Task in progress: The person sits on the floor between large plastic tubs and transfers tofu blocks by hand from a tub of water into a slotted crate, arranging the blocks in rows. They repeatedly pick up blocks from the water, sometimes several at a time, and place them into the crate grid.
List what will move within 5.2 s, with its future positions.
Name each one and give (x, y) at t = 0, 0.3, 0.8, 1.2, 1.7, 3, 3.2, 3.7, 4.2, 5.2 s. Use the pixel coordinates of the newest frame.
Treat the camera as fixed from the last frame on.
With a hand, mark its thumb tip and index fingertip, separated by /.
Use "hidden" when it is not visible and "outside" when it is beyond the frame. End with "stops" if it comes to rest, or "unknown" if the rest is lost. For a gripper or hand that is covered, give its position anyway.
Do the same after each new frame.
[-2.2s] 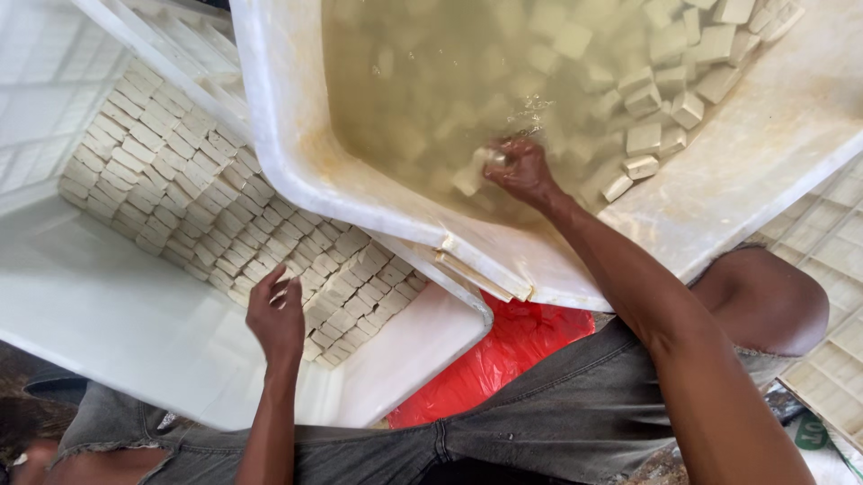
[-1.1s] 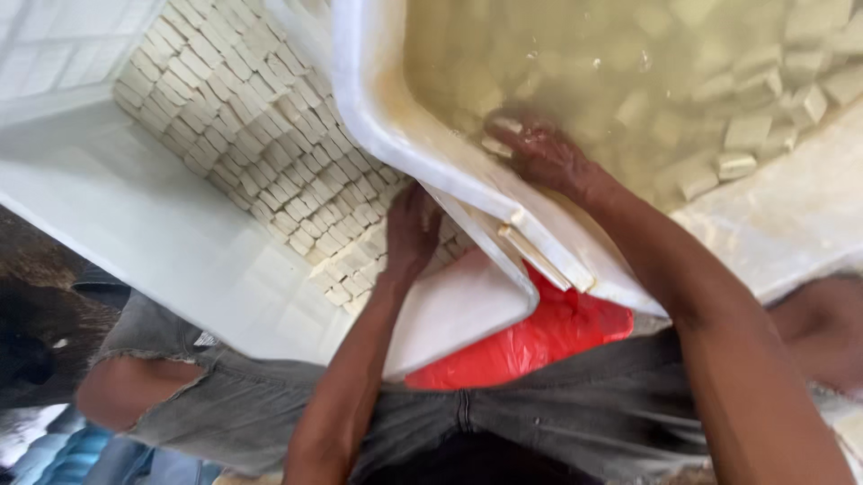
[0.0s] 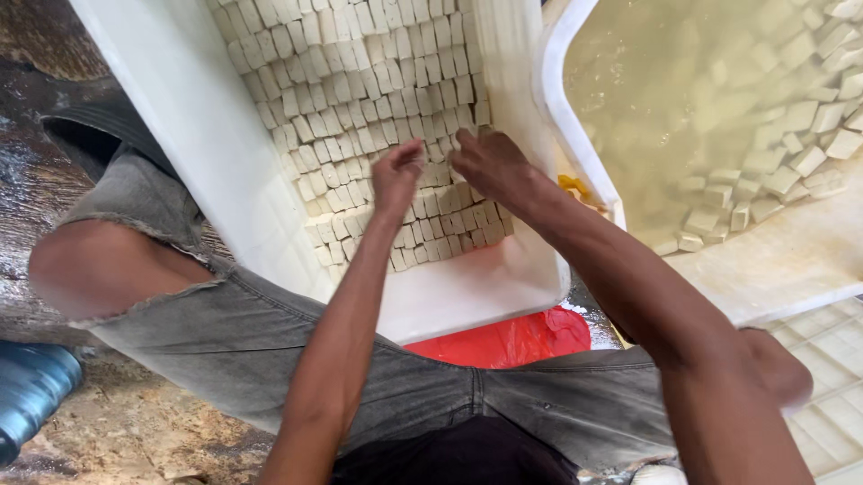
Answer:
bunch of white tofu blocks: hidden hidden hidden hidden hidden (657, 227) (703, 203) (710, 193) (695, 171) (479, 172)
left hand: (422, 159)/(421, 137) (465, 184)/(457, 156) (465, 174)/(464, 156) (453, 188)/(438, 166) (331, 216)/(325, 202) (348, 222)/(337, 207) (347, 222)/(336, 207) (344, 221)/(332, 206) (351, 222)/(338, 207) (365, 162)/(362, 152)
right hand: (466, 171)/(454, 159) (475, 183)/(463, 157) (469, 176)/(465, 149) (647, 244)/(671, 220) (617, 225)/(618, 229) (649, 240)/(662, 218) (699, 208)/(719, 192) (694, 206)/(729, 184) (667, 185)/(705, 153) (483, 212)/(480, 135)

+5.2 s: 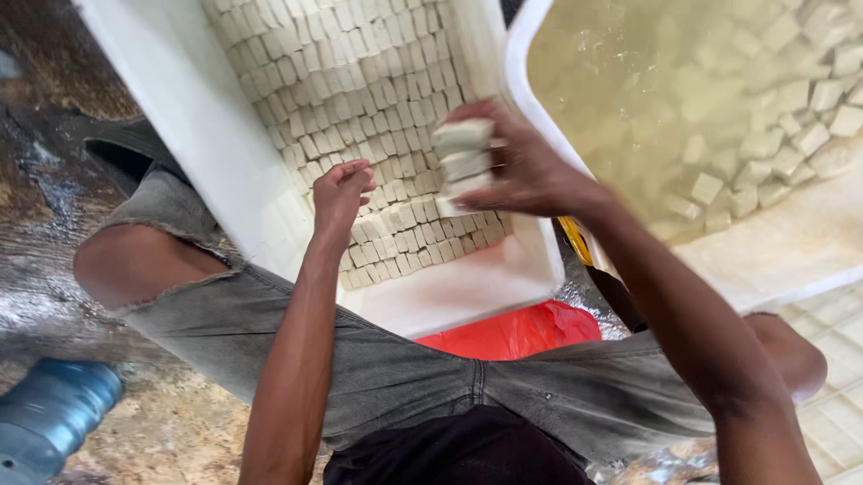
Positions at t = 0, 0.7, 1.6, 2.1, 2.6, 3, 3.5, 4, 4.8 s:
bunch of white tofu blocks: (464, 166) (432, 178) hidden hidden hidden hidden hidden hidden hidden
bunch of white tofu blocks: hidden hidden hidden hidden (655, 228) (644, 227) (655, 216) (666, 204) (687, 206)
left hand: (368, 170)/(366, 162) (424, 191)/(410, 166) (421, 207)/(397, 186) (377, 205)/(361, 193) (382, 205)/(369, 194) stops
right hand: (469, 203)/(462, 132) (458, 191)/(427, 162) (715, 154)/(709, 141) (684, 193)/(682, 193) (652, 212)/(659, 216) (646, 216)/(657, 204) (601, 238)/(601, 228) (656, 219)/(668, 184) (666, 226)/(698, 191)

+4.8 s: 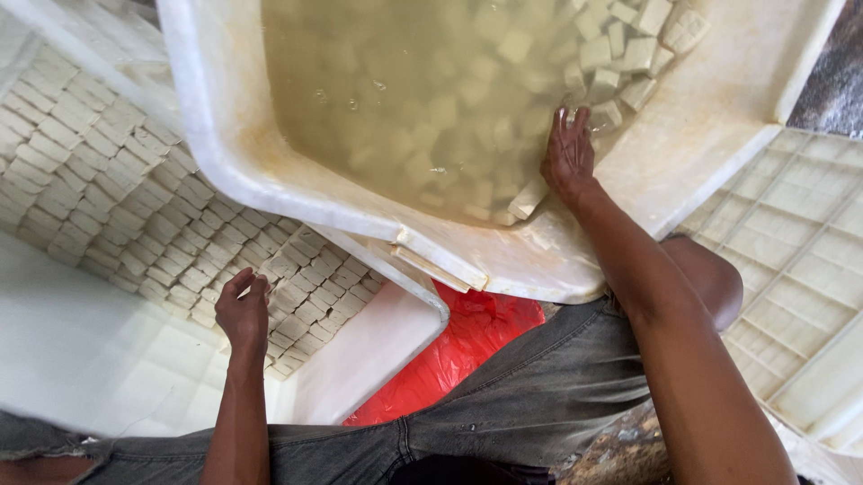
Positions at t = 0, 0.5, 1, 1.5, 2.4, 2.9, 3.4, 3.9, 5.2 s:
bunch of white tofu blocks: (564, 124) (568, 112) (386, 110) (245, 261) hidden hidden hidden hidden hidden
left hand: (261, 278)/(251, 270) (263, 265)/(249, 257) (185, 272)/(185, 264) (244, 268)/(232, 243) (235, 267)/(214, 254) (204, 78)/(139, 82) (211, 86)/(147, 87) (215, 93)/(157, 93) (219, 87)/(156, 90)
right hand: (554, 153)/(567, 105) (546, 133)/(570, 98) (376, 156)/(360, 76) (283, 263)/(239, 268) (486, 128)/(482, 112) (571, 63)/(593, 34) outside (470, 29)/outside outside

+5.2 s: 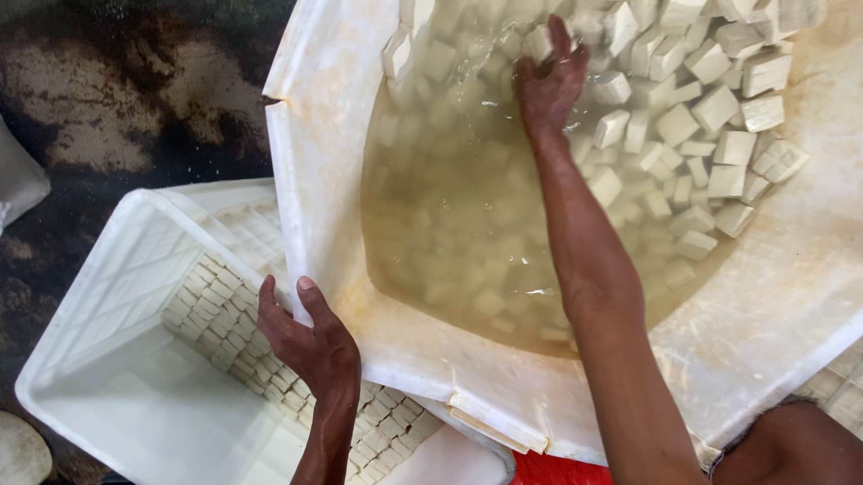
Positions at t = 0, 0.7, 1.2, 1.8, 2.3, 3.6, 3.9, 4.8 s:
bunch of white tofu blocks: (542, 43) (621, 13) (634, 2) (429, 243) (293, 408) (307, 420) stops
left hand: (303, 282)/(266, 281) (302, 282)/(264, 281) (302, 283)/(268, 281) (294, 249)/(303, 229) (246, 398)/(256, 377) (344, 396)/(324, 390) (346, 402)/(310, 404) (351, 403)/(346, 401)
right hand: (519, 51)/outside (605, 39)/outside (615, 32)/outside (455, 245)/(424, 207) (301, 436)/(275, 395) (476, 257)/(480, 229) (525, 225)/(531, 188) (575, 271)/(586, 252)

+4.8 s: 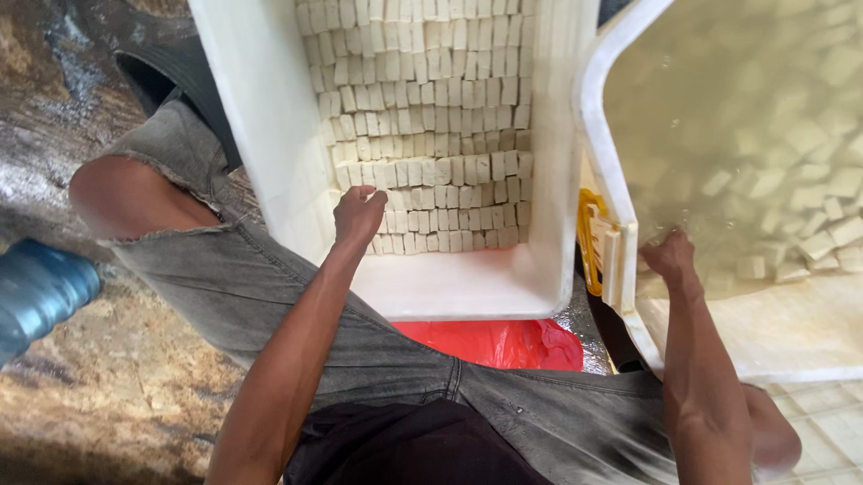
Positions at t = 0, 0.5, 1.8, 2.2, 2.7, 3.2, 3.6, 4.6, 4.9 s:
bunch of white tofu blocks: hidden hidden hidden hidden hidden (754, 211) (764, 218) (729, 193) (733, 169)
left hand: (383, 193)/(369, 187) (403, 201)/(355, 169) (406, 166)/(349, 150) (511, 97)/(478, 40) (554, 25)/outside (552, 28)/outside (551, 30)/outside (573, 32)/outside (577, 40)/outside
right hand: (632, 241)/(649, 235) (742, 222)/(757, 203) (337, 160)/(335, 122) (763, 252)/(767, 243) (765, 198)/(793, 210) (751, 194)/(773, 206) (765, 212)/(801, 204) (697, 195)/(763, 173) (693, 172)/(753, 150)

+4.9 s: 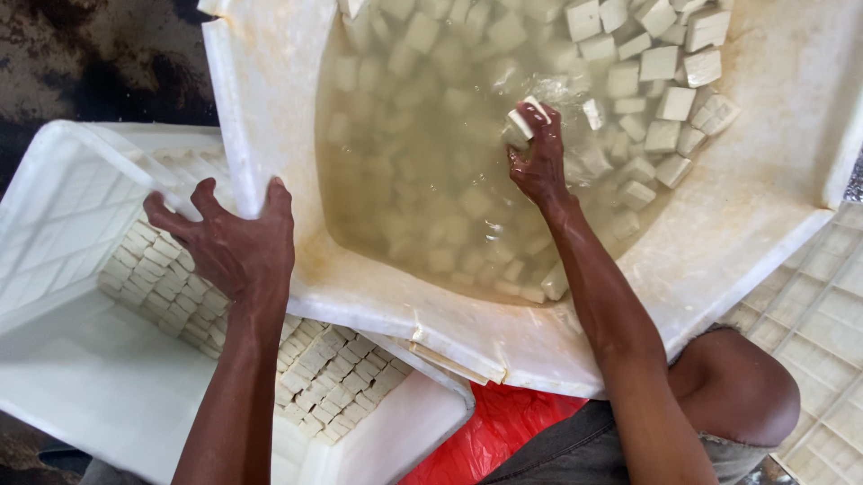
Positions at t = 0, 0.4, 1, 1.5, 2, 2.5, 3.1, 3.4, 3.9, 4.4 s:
bunch of white tofu blocks: (527, 119) (510, 120) (438, 149) (423, 144) (303, 248) (342, 260) (361, 274) (361, 261) hidden hidden
left hand: (281, 191)/(208, 192) (284, 183)/(207, 183) (294, 158)/(217, 159) (298, 159)/(221, 157) (210, 267)/(200, 255) (343, 280)/(325, 248) (359, 295)/(345, 263) (370, 277)/(335, 251) (376, 308)/(337, 281) (366, 284)/(357, 270)
right hand: (509, 143)/(518, 100) (491, 144)/(520, 90) (429, 170)/(426, 125) (408, 168)/(427, 108) (318, 315)/(272, 213) (349, 285)/(342, 277) (387, 290)/(353, 262) (373, 318)/(329, 291) (461, 197)/(459, 171) (464, 226)/(456, 204)

